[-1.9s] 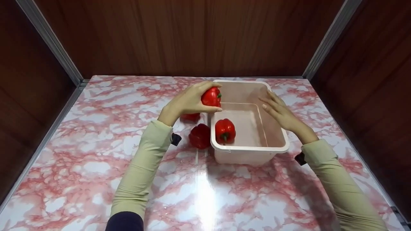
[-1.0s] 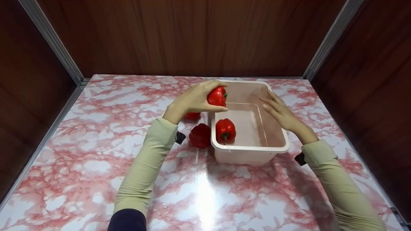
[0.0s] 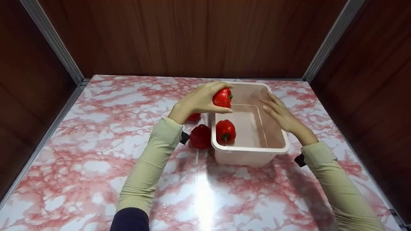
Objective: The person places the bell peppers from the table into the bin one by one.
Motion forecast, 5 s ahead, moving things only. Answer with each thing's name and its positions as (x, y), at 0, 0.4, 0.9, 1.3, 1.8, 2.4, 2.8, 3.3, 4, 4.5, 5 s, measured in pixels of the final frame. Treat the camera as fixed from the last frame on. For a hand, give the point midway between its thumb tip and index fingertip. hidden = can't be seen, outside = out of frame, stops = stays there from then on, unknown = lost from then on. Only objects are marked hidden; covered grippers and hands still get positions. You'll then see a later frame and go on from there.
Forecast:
red bell pepper: (222, 98) (224, 99) (227, 100) (229, 101) (232, 101) (233, 102) (233, 102) (235, 102) (231, 118) (226, 112) (226, 112)
left hand: (236, 98) (238, 99) (240, 99) (243, 100) (244, 101) (246, 102) (247, 102) (249, 102) (245, 98) (237, 100) (231, 101)

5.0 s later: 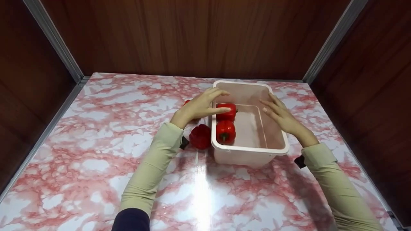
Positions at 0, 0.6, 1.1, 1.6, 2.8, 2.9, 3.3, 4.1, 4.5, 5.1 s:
left hand: (232, 101) (224, 99) (215, 101) (211, 102) (208, 105) (207, 106) (207, 106) (207, 105) stops

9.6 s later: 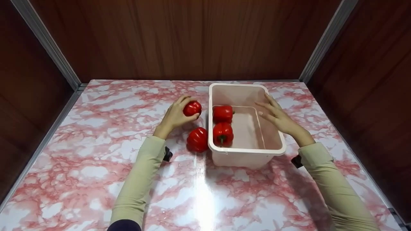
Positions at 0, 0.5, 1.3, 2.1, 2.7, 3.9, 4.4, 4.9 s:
red bell pepper: (192, 109) (193, 109) (193, 108) (192, 108) (192, 107) (194, 105) (196, 104) (198, 103)
left hand: (201, 105) (201, 104) (202, 103) (202, 103) (201, 102) (203, 100) (205, 100) (207, 98)

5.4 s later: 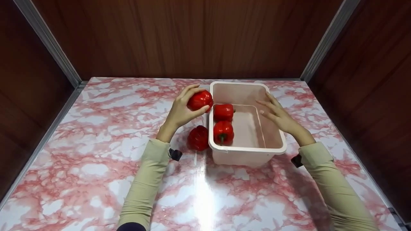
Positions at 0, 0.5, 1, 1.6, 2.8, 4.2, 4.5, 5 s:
red bell pepper: (200, 101) (204, 100) (206, 100) (208, 100) (215, 101) (222, 102) (223, 103) (225, 104)
left hand: (210, 96) (213, 96) (215, 96) (218, 97) (225, 98) (233, 99) (234, 99) (236, 100)

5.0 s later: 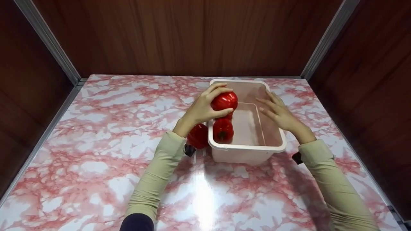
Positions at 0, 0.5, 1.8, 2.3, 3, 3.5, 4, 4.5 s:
left hand: (236, 98) (237, 100) (240, 102) (238, 97) (231, 101) (228, 102) (223, 102) (221, 104)

